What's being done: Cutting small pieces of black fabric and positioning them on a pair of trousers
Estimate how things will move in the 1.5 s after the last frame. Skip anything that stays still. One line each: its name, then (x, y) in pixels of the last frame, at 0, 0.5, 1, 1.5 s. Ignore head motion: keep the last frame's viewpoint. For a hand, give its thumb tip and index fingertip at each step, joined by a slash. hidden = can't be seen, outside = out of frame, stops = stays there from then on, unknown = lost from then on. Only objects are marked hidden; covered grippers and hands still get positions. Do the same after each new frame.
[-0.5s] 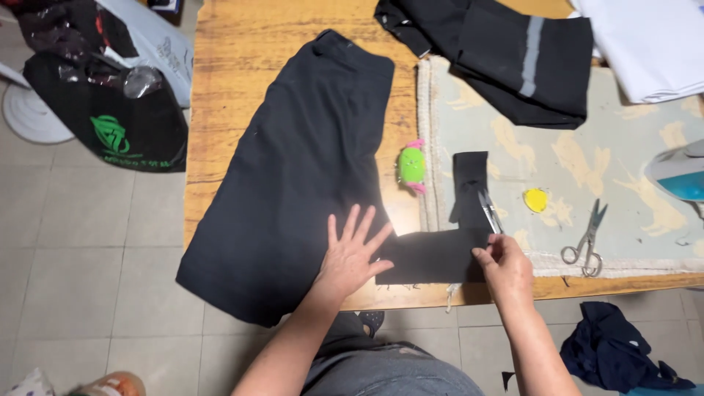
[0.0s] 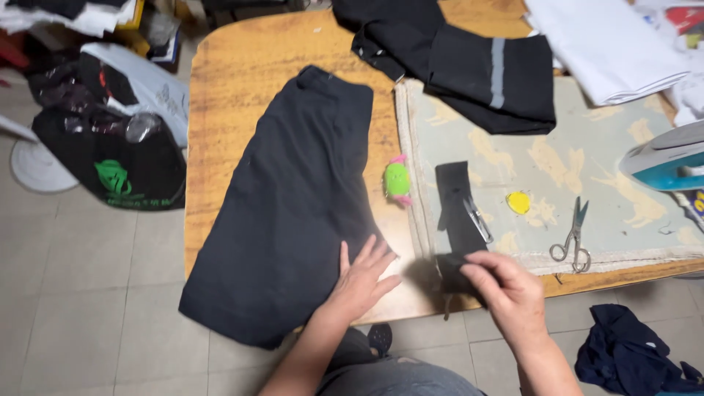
wide black fabric piece: (456, 275) (379, 294) (346, 258) (350, 257)
left hand: (400, 280)/(398, 249) (378, 254)/(365, 263) (341, 260)/(328, 255) (344, 252)/(332, 249)
right hand: (470, 269)/(469, 259) (401, 270)/(395, 264) (374, 236)/(378, 237) (380, 233)/(388, 239)

